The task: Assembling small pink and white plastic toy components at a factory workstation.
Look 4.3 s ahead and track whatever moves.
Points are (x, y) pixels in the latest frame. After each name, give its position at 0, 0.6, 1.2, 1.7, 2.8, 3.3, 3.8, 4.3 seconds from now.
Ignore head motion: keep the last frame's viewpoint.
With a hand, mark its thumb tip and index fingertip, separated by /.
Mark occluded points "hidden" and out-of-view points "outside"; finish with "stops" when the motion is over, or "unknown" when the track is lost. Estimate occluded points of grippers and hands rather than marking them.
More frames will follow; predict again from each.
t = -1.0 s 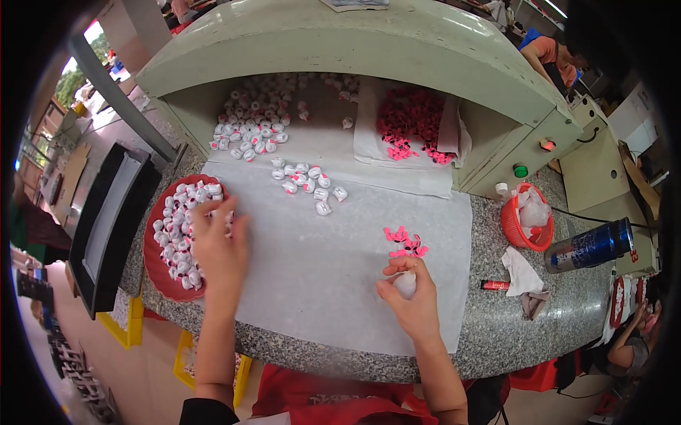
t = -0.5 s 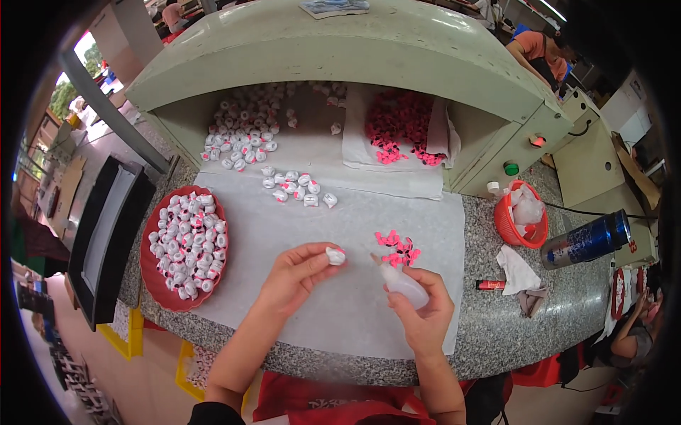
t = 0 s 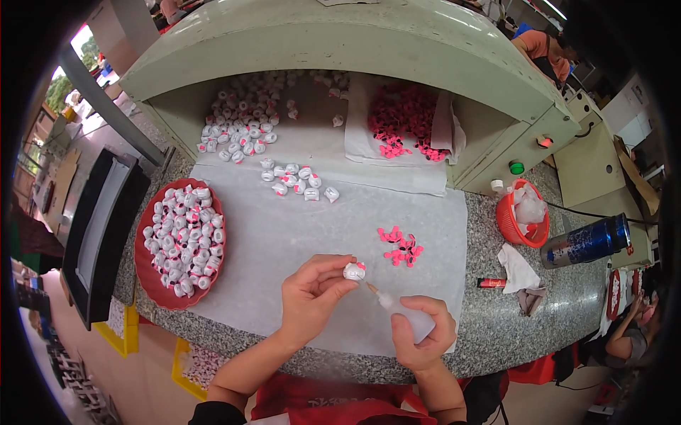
white plastic toy head: (354, 271) (356, 276) (356, 277) (354, 277) (353, 272) (357, 272) (363, 280) (365, 284)
translucent glue squeeze bottle: (411, 320) (408, 322) (412, 322) hidden (422, 273) (426, 279) (409, 294) (403, 299)
small pink plastic toy part: hidden hidden hidden hidden (392, 264) (392, 269) (370, 287) (372, 285)
left hand: (350, 285)/(348, 257) (352, 287)/(352, 263) (352, 288)/(353, 264) (350, 288)/(350, 266) (349, 284)/(348, 257) (356, 284)/(356, 260) (361, 291)/(362, 267) (360, 293)/(365, 272)

